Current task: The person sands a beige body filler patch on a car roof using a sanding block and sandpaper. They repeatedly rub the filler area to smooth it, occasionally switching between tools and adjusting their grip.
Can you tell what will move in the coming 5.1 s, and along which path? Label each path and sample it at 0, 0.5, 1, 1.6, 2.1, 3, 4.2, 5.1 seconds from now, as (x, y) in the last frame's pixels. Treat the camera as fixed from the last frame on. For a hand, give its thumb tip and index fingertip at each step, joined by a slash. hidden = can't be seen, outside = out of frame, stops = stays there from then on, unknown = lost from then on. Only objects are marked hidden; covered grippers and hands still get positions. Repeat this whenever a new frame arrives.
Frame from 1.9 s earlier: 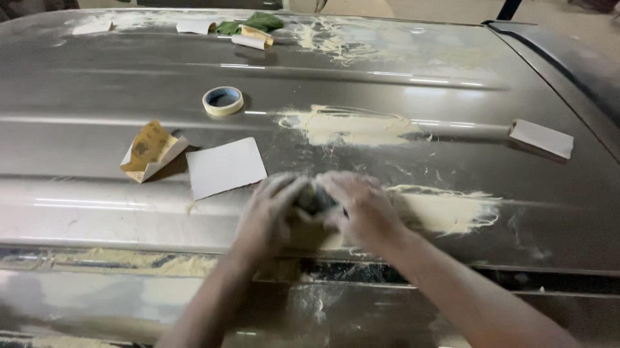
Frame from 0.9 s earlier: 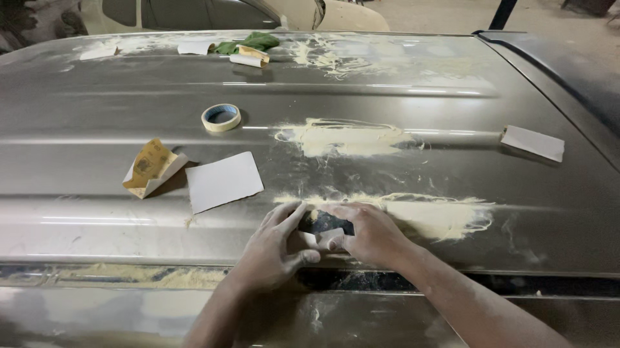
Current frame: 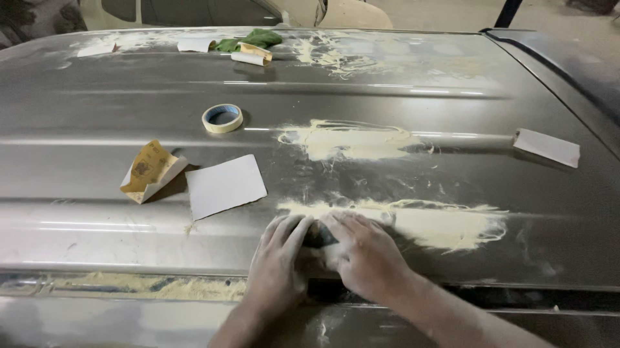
dark sanding block wrapped in white sandpaper: (319, 237) (326, 227) (316, 212) (312, 238) (293, 247) (314, 248) (332, 250) (319, 223)
left hand: (297, 258)/(306, 212) (302, 249)/(308, 207) (297, 239)/(307, 197) (288, 252)/(295, 214) (285, 256)/(281, 215) (285, 259)/(293, 222) (305, 275)/(313, 217) (306, 258)/(308, 209)
right hand: (336, 247)/(327, 212) (339, 244)/(324, 201) (334, 238)/(326, 193) (316, 244)/(310, 216) (308, 248)/(295, 218) (328, 252)/(309, 220) (346, 257)/(334, 220) (334, 236)/(329, 207)

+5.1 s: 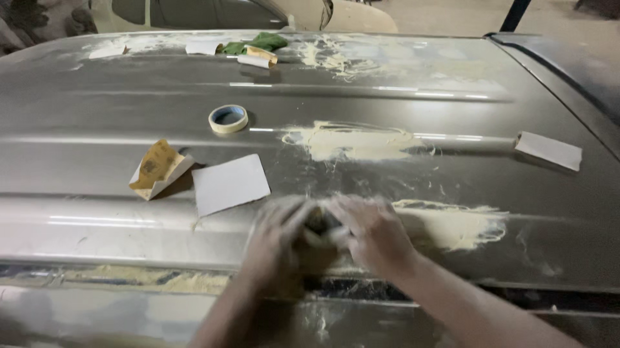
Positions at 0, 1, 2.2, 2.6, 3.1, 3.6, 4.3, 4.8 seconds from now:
dark sanding block wrapped in white sandpaper: (322, 222) (297, 228) (281, 219) (297, 219) (317, 231) (336, 255) (332, 222) (336, 250)
left hand: (309, 256)/(311, 208) (291, 268)/(283, 210) (265, 239)/(271, 205) (283, 245)/(286, 207) (309, 267)/(306, 214) (301, 263)/(320, 218) (313, 248)/(326, 206) (314, 262)/(321, 220)
right hand: (336, 236)/(332, 207) (309, 238)/(303, 207) (295, 234)/(287, 206) (318, 236)/(304, 207) (330, 242)/(324, 212) (363, 253)/(343, 226) (349, 231)/(341, 206) (345, 254)/(344, 222)

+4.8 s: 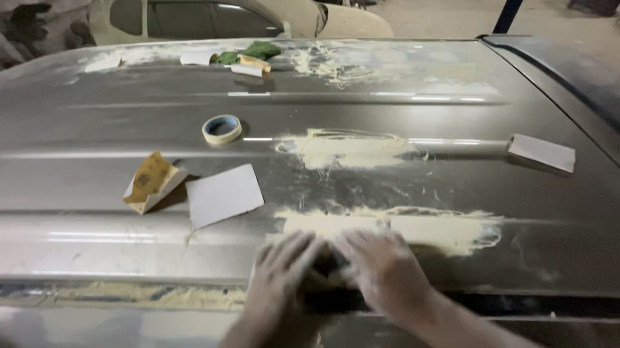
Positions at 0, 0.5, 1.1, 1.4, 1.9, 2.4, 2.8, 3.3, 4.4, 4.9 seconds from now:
dark sanding block wrapped in white sandpaper: (331, 259) (328, 258) (309, 224) (296, 249) (276, 227) (266, 228) (268, 226) (287, 239) (326, 224) (328, 228)
left hand: (310, 272)/(315, 229) (303, 257)/(311, 221) (295, 257)/(297, 212) (285, 276)/(286, 226) (257, 251)/(266, 214) (251, 251)/(256, 215) (250, 250)/(256, 215) (294, 268)/(279, 220) (299, 253)/(313, 215) (307, 253)/(316, 214)
right hand: (341, 262)/(338, 230) (349, 254)/(333, 233) (326, 236)/(317, 209) (318, 256)/(308, 230) (293, 245)/(283, 212) (288, 234)/(271, 210) (295, 237)/(277, 210) (310, 254)/(296, 222) (342, 236)/(328, 212) (346, 240)/(336, 215)

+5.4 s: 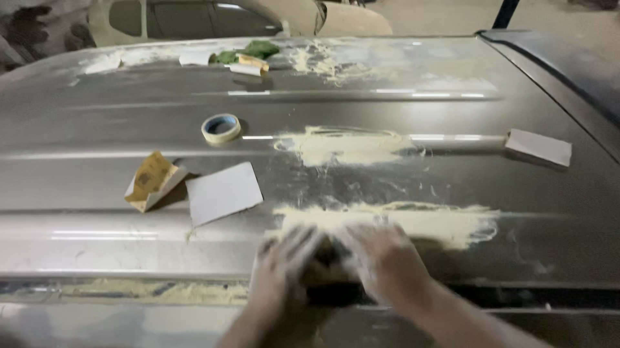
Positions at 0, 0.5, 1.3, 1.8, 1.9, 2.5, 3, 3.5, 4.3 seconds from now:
dark sanding block wrapped in white sandpaper: (331, 252) (323, 258) (307, 255) (438, 202) (444, 199) (432, 208) (323, 252) (297, 255) (307, 244)
left hand: (304, 262)/(316, 224) (306, 275)/(307, 226) (287, 280)/(290, 233) (323, 292)/(274, 245) (350, 295)/(301, 240) (342, 297)/(307, 239) (244, 241)/(223, 217) (211, 240)/(201, 231) (222, 227)/(217, 230)
right hand: (349, 257)/(338, 227) (345, 256)/(332, 229) (323, 273)/(316, 234) (470, 215)/(450, 204) (477, 211)/(460, 201) (459, 224)/(443, 205) (342, 272)/(334, 237) (287, 282)/(283, 243) (305, 242)/(301, 231)

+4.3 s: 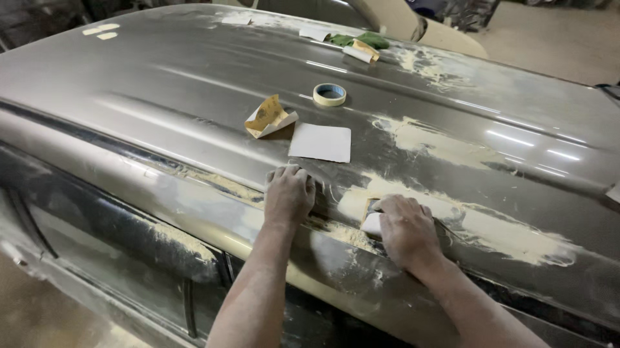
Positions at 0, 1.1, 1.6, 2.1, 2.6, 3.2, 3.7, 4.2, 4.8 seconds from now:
dark sanding block wrapped in white sandpaper: (381, 218) (390, 214) (386, 212) (386, 213) (388, 214) (375, 192) (384, 190) (409, 236) (389, 214)
left hand: (312, 178)/(305, 180) (321, 181)/(316, 179) (320, 179)/(314, 181) (320, 178)/(313, 180) (293, 179)/(289, 175) (266, 176)/(258, 188) (264, 177)/(258, 191) (264, 176)/(257, 188) (266, 182)/(259, 194)
right hand: (380, 216)/(378, 206) (380, 226)/(394, 206) (372, 225)/(369, 205) (373, 220)/(374, 210) (376, 215)/(379, 209) (366, 197)/(366, 196) (365, 193)/(373, 187) (390, 251)/(396, 223) (379, 206)/(383, 207)

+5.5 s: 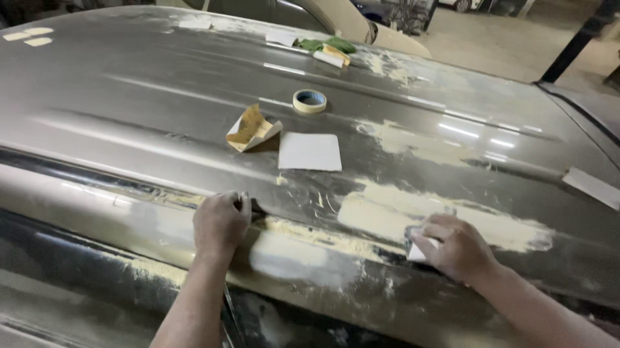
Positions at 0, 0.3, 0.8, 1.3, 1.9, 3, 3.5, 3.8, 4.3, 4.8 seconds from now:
dark sanding block wrapped in white sandpaper: (426, 246) (417, 235) (438, 244) (426, 243) (349, 210) (335, 216) (330, 211) (380, 233) (432, 243) (497, 244)
left hand: (247, 193)/(239, 205) (248, 193)/(240, 204) (249, 197)/(242, 205) (246, 194)/(240, 205) (235, 193)/(230, 204) (231, 200)/(222, 212) (234, 197)/(227, 211) (239, 192)/(232, 203) (313, 211)/(293, 193) (455, 271)/(412, 218)
right hand: (405, 230)/(404, 227) (409, 230)/(408, 227) (418, 236)/(418, 236) (406, 232)/(405, 230) (349, 208)/(354, 212) (324, 218)/(334, 221) (326, 212)/(331, 213) (368, 230)/(369, 225) (422, 234)/(425, 233) (506, 208)/(477, 217)

